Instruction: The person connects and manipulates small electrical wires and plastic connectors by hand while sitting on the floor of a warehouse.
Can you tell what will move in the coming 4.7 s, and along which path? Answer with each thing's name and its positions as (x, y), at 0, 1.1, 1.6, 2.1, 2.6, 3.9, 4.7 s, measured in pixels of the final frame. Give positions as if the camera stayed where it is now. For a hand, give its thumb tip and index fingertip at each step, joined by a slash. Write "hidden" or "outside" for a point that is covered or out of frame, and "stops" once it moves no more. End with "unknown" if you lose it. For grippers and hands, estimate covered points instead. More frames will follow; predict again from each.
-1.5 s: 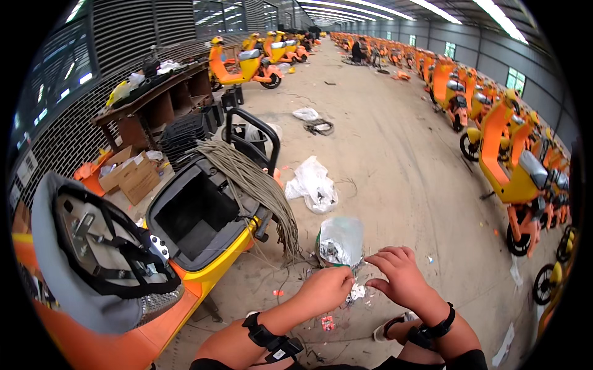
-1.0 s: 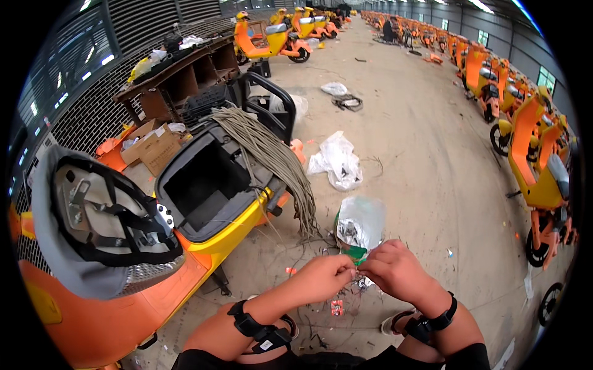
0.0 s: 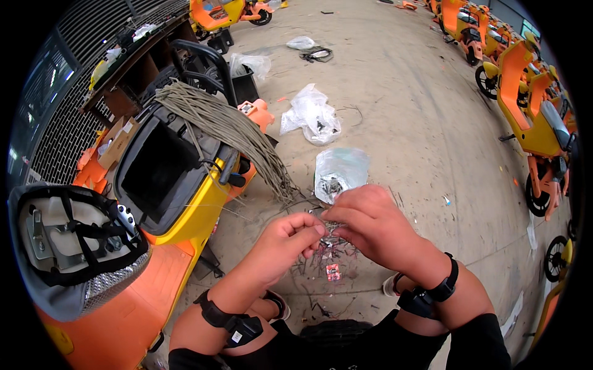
small thin wire piece: (323, 220) (328, 238) (328, 240) (321, 240) (324, 240) (322, 234) (331, 245)
left hand: (321, 227)/(327, 230) (325, 246)/(324, 241) (323, 248)/(320, 243) (319, 240)/(321, 248) (322, 247)/(318, 247) (318, 237)/(319, 240) (326, 258)/(324, 253)
right hand: (341, 235)/(330, 216) (332, 240)/(340, 236) (329, 241)/(335, 246) (331, 244)/(328, 238) (330, 248)/(331, 243) (327, 239)/(328, 233) (338, 249)/(339, 259)

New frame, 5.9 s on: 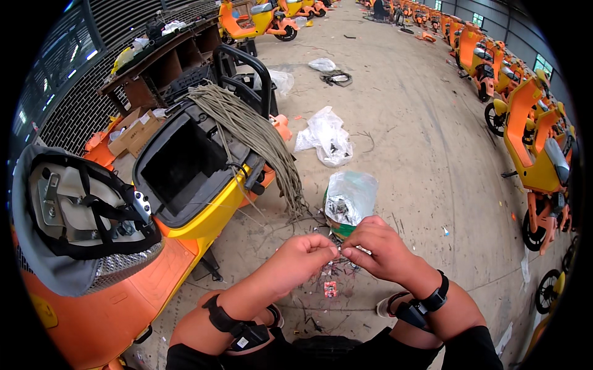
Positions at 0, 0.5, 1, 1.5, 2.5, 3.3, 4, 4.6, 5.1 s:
left hand: (335, 249)/(337, 255) (335, 260)/(334, 255) (330, 253)/(329, 257) (336, 254)/(335, 259) (334, 252)/(335, 257) (337, 261)/(336, 256) (334, 252)/(337, 257) (341, 262)/(339, 257) (335, 254)/(333, 257)
right hand: (345, 255)/(347, 250) (345, 258)/(348, 267) (342, 260)/(342, 248) (344, 254)/(348, 250) (346, 257)/(344, 248) (349, 248)/(350, 262) (345, 256)/(344, 250) (347, 254)/(347, 262) (344, 259)/(344, 250)

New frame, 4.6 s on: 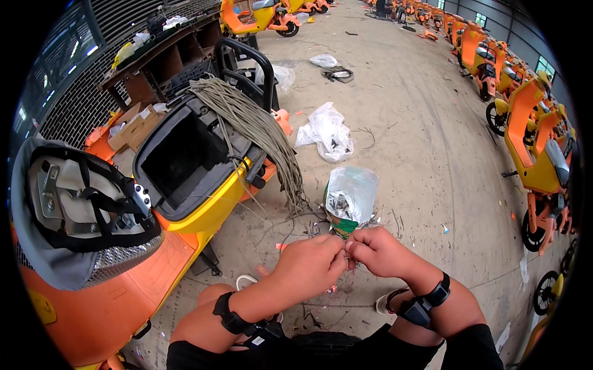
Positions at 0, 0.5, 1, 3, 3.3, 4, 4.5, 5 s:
right hand: (348, 248)/(348, 256) (344, 254)/(345, 244) (345, 250)/(347, 245) (346, 249)/(355, 252) (345, 246)/(356, 262) (349, 257)/(345, 244) (348, 252)/(348, 246) (350, 246)/(349, 261)

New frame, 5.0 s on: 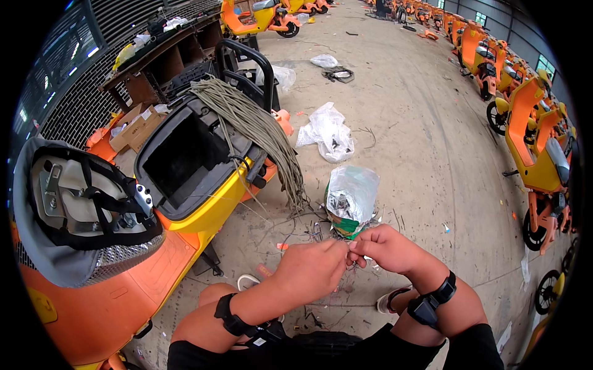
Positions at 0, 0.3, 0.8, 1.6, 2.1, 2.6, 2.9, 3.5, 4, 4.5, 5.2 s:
small thin wire piece: (349, 247) (341, 244) (343, 244) (347, 240) (340, 239) (343, 244) (343, 244) (341, 241) (344, 241) (350, 242) (344, 245)
left hand: (341, 260)/(341, 255) (336, 245)/(335, 246) (340, 245)/(342, 250) (341, 254)/(342, 249) (336, 244)/(332, 243) (340, 247)/(343, 252) (339, 250)/(336, 252) (339, 249)/(334, 248) (340, 252)/(336, 249) (343, 254)/(340, 250) (339, 245)/(342, 251)
right hand: (350, 244)/(349, 260) (347, 251)/(346, 240) (348, 248)/(350, 241) (348, 238)/(352, 254) (346, 243)/(349, 235) (350, 251)/(351, 245) (346, 250)/(352, 245) (345, 247)/(349, 243) (348, 246)/(351, 245) (353, 241)/(358, 254) (348, 249)/(348, 241)

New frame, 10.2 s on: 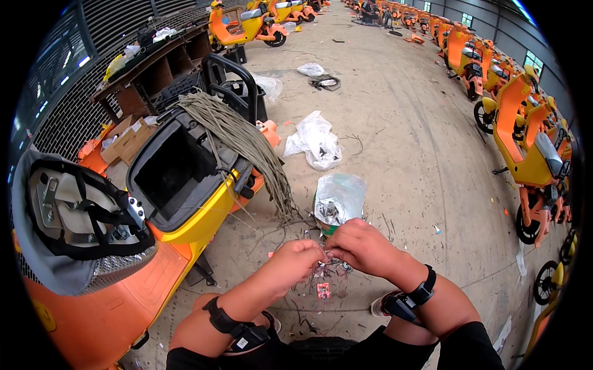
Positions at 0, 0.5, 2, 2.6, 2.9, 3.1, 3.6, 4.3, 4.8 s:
small thin wire piece: (325, 252) (324, 252) (327, 257) (329, 250) (332, 250) (340, 253) (327, 252) (337, 252) (327, 254)
left hand: (322, 254)/(324, 260) (321, 254)/(320, 257) (323, 257)/(324, 261) (326, 257)/(322, 257) (328, 260)/(323, 256) (331, 264)/(326, 262) (323, 252)/(323, 255) (328, 265)/(323, 261) (322, 253)/(321, 259)
right hand: (332, 257)/(329, 249) (331, 255)/(331, 249) (334, 260)/(330, 253) (333, 254)/(335, 249) (333, 250)/(338, 261) (337, 249)/(340, 267) (333, 258)/(328, 247) (335, 250)/(337, 261) (335, 258)/(331, 243)

